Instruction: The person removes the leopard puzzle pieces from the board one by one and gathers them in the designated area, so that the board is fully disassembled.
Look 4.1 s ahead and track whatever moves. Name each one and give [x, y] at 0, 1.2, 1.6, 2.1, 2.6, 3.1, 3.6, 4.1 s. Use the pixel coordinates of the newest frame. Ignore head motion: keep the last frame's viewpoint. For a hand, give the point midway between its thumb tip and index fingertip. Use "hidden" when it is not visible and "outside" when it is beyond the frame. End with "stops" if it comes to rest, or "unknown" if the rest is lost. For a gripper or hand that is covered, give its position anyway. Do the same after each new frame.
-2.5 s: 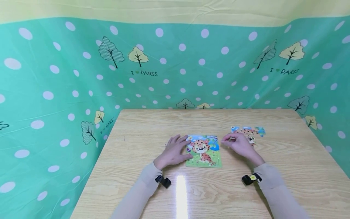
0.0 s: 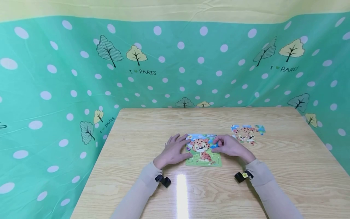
blue and green puzzle piece: [214, 147] [214, 147] [214, 147] [213, 147] [213, 147] [215, 146] [220, 144] [223, 143]
left hand: [190, 148] [190, 148] [193, 150] [196, 150] [195, 151] [195, 150] [197, 150] [199, 152]
right hand: [211, 150] [213, 149] [212, 151] [212, 149] [213, 146] [215, 142] [221, 140] [224, 140]

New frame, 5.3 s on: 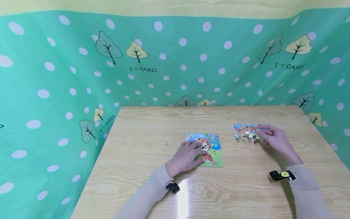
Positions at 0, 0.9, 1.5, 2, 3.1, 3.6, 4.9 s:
blue and green puzzle piece: [253, 136] [264, 137] [264, 139] [267, 139] stops
left hand: [205, 158] [204, 157] [204, 157] [200, 152] [192, 154] unknown
right hand: [256, 130] [269, 132] [272, 135] [273, 133] [228, 136] [214, 140] [191, 157]

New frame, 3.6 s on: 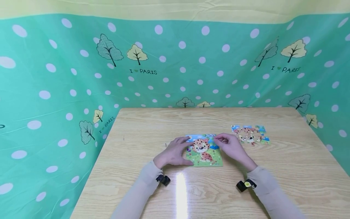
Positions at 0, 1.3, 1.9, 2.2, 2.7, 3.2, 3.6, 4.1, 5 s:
green corner puzzle piece: [193, 158] [193, 158] [193, 158] [193, 158] [193, 157] [193, 157] [193, 157] [193, 155] [203, 150]
right hand: [213, 141] [191, 158] [190, 159] [191, 159] [192, 158] [193, 153] [193, 157] [195, 154] [204, 148]

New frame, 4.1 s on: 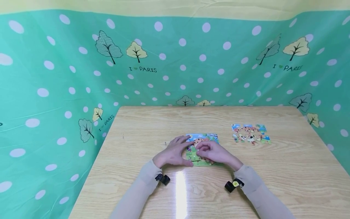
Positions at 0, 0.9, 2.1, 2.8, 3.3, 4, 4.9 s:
green corner puzzle piece: [193, 155] [203, 149] [221, 148] [235, 147] [240, 147] stops
right hand: [195, 153] [204, 147] [223, 145] [237, 143] [242, 145] [242, 146] [219, 149]

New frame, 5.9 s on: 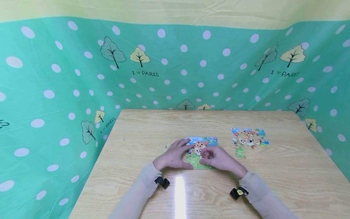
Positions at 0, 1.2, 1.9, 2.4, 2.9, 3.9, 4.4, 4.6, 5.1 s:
leopard body puzzle piece: [205, 159] [205, 159] [205, 159] [205, 160] [205, 160] [216, 154] [223, 155] [225, 155] [234, 154]
right hand: [199, 160] [198, 163] [198, 161] [199, 159] [202, 158] [213, 152] [222, 151] [225, 151] [233, 149]

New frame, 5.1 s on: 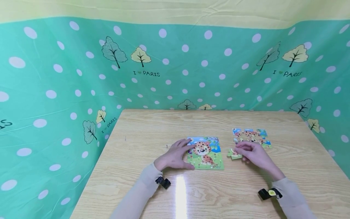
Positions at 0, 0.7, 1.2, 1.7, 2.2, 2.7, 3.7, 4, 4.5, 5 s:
leopard body puzzle piece: [235, 155] [251, 153] [256, 154] stops
right hand: [234, 150] [252, 147] [258, 150] [257, 151] [253, 149] [242, 148] [223, 153] [216, 157] [211, 161] [211, 160]

